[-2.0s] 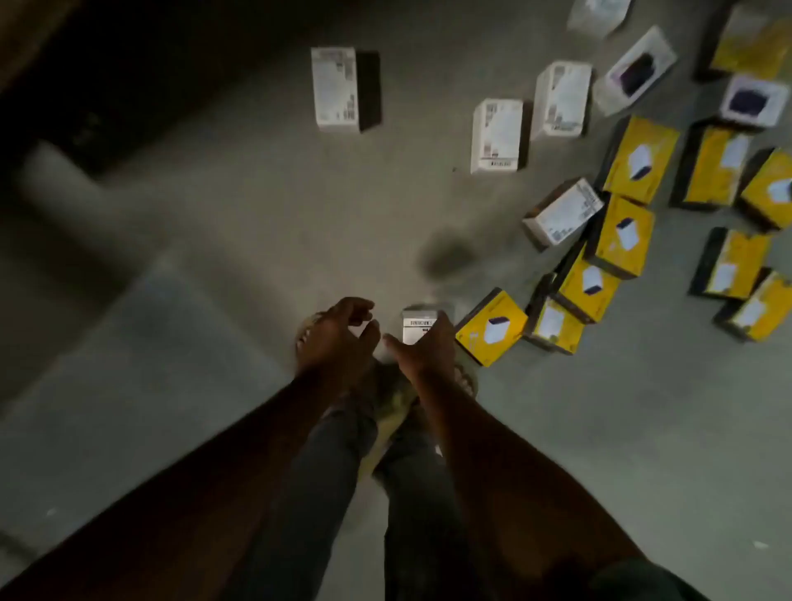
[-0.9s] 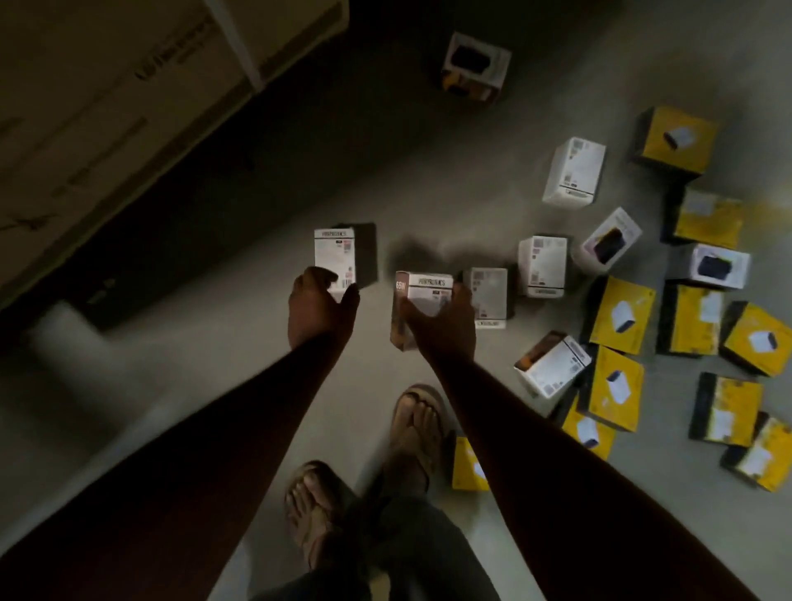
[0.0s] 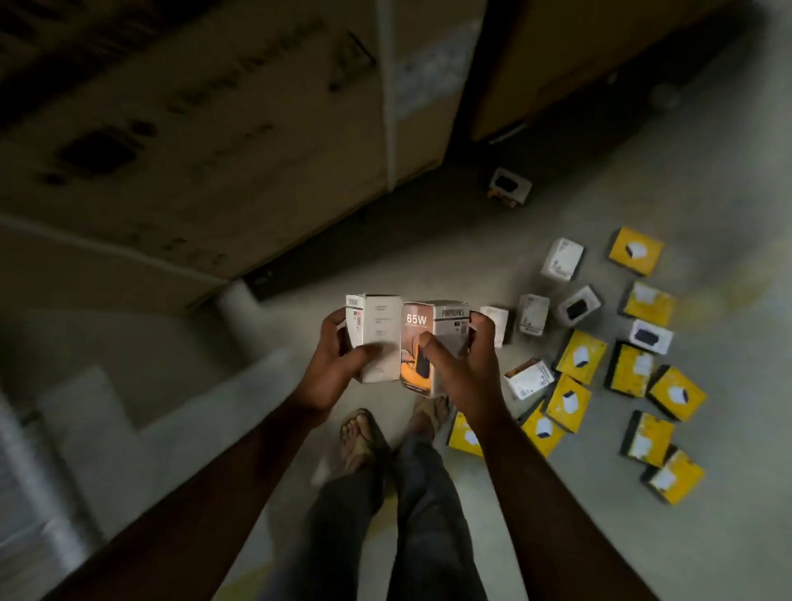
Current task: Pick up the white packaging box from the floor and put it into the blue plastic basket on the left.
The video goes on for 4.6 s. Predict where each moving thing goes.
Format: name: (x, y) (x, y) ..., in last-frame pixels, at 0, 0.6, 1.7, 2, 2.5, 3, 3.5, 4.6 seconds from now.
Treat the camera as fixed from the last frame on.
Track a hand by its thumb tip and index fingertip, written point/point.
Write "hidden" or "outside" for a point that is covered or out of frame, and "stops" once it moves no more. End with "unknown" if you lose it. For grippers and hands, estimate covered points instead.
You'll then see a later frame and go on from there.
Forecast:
white and brown packaging box: (434, 346) outside hidden hidden hidden hidden outside outside
white and brown packaging box: (374, 337) hidden hidden hidden hidden hidden hidden outside

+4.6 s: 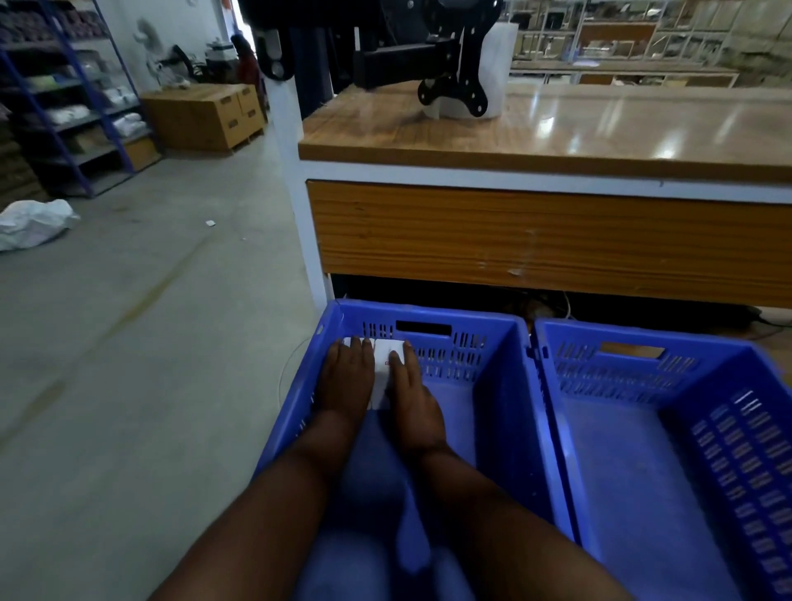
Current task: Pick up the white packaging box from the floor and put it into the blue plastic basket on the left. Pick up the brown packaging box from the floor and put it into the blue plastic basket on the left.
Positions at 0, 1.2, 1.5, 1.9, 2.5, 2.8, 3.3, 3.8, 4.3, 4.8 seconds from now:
left hand: (359, 375)/(358, 354) (359, 409)/(357, 363) (269, 498)/(276, 443) outside unknown
right hand: (397, 395)/(397, 351) (393, 414)/(403, 404) (328, 466)/(328, 473) unknown

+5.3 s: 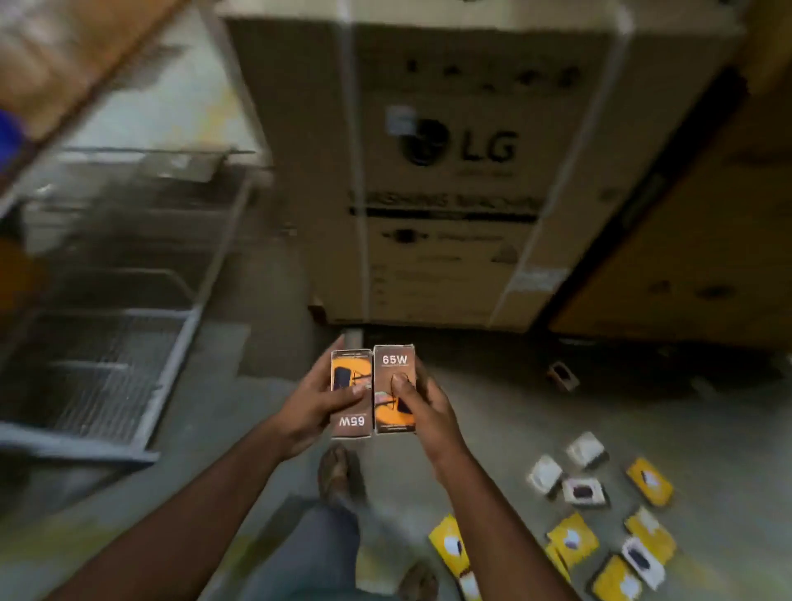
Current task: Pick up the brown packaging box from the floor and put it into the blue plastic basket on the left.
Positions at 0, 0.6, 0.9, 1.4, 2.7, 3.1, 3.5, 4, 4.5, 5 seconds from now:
white and brown packaging box: (351, 393) outside outside outside outside outside outside stops
white and brown packaging box: (395, 388) outside outside outside outside outside outside outside outside outside
left hand: (371, 398)/(347, 346) outside outside outside outside outside outside outside outside outside
right hand: (390, 380)/(401, 357) outside outside outside outside outside outside outside outside outside

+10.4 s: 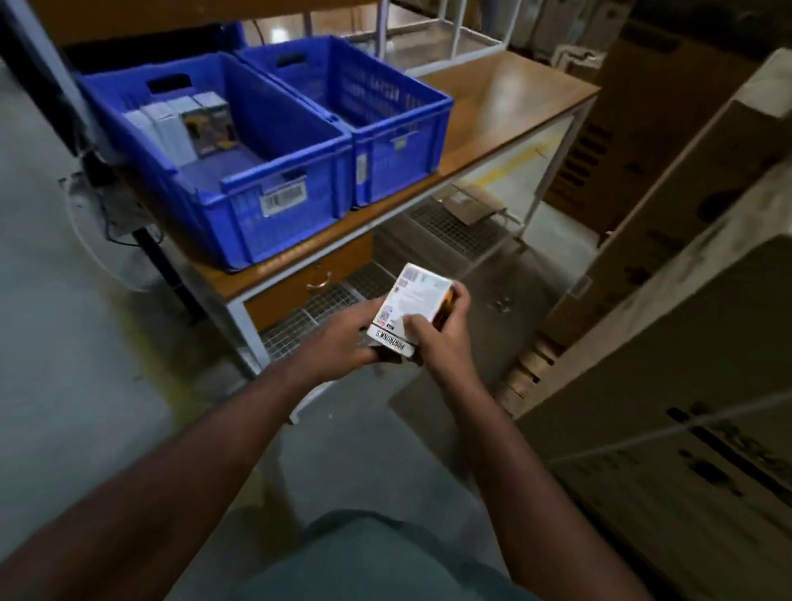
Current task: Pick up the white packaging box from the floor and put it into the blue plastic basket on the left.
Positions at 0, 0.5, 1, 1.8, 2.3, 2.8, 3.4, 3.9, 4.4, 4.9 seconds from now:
white and brown packaging box: (412, 310) (358, 105) (276, 57) (220, 63) (218, 68) (224, 66) (222, 78) (225, 87) (226, 91) (227, 105)
left hand: (399, 358)/(401, 301) (346, 157)/(309, 87) (259, 128)/(225, 90) (229, 139)/(213, 112) (227, 121)/(213, 102) (214, 102)/(211, 101) (225, 108)/(217, 100) (221, 113)/(212, 105) (223, 114)/(208, 97) (217, 113)/(210, 97)
right hand: (410, 317)/(441, 282) (366, 96)/(387, 73) (280, 56)/(294, 25) (222, 70)/(228, 53) (227, 72)/(213, 46) (223, 57)/(213, 50) (228, 77)/(204, 45) (222, 69)/(212, 60) (232, 79)/(226, 74) (230, 100)/(221, 93)

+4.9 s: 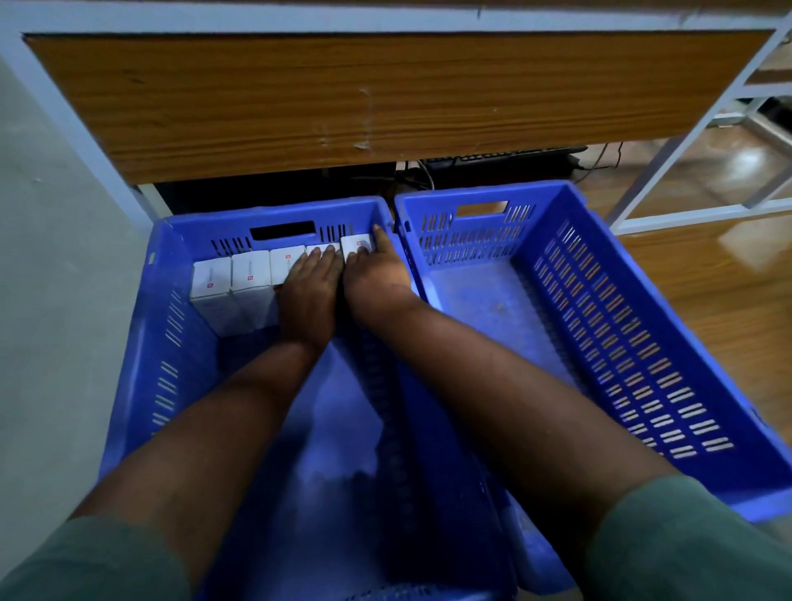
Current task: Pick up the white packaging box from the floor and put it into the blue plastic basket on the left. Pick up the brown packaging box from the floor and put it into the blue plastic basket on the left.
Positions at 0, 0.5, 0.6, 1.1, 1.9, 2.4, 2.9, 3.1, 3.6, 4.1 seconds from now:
left hand: (333, 279)/(334, 252) (342, 272)/(343, 258) (343, 275)/(343, 260) (286, 317)/(264, 257) (280, 312)/(267, 262) (277, 316)/(260, 263) (324, 328)/(335, 312) (378, 402)/(400, 373) outside unknown
right hand: (353, 281)/(349, 255) (347, 293)/(348, 265) (347, 294)/(348, 268) (323, 320)/(322, 257) (303, 299)/(300, 253) (313, 307)/(304, 244) (334, 343)/(336, 322) (375, 446)/(378, 415) outside unknown

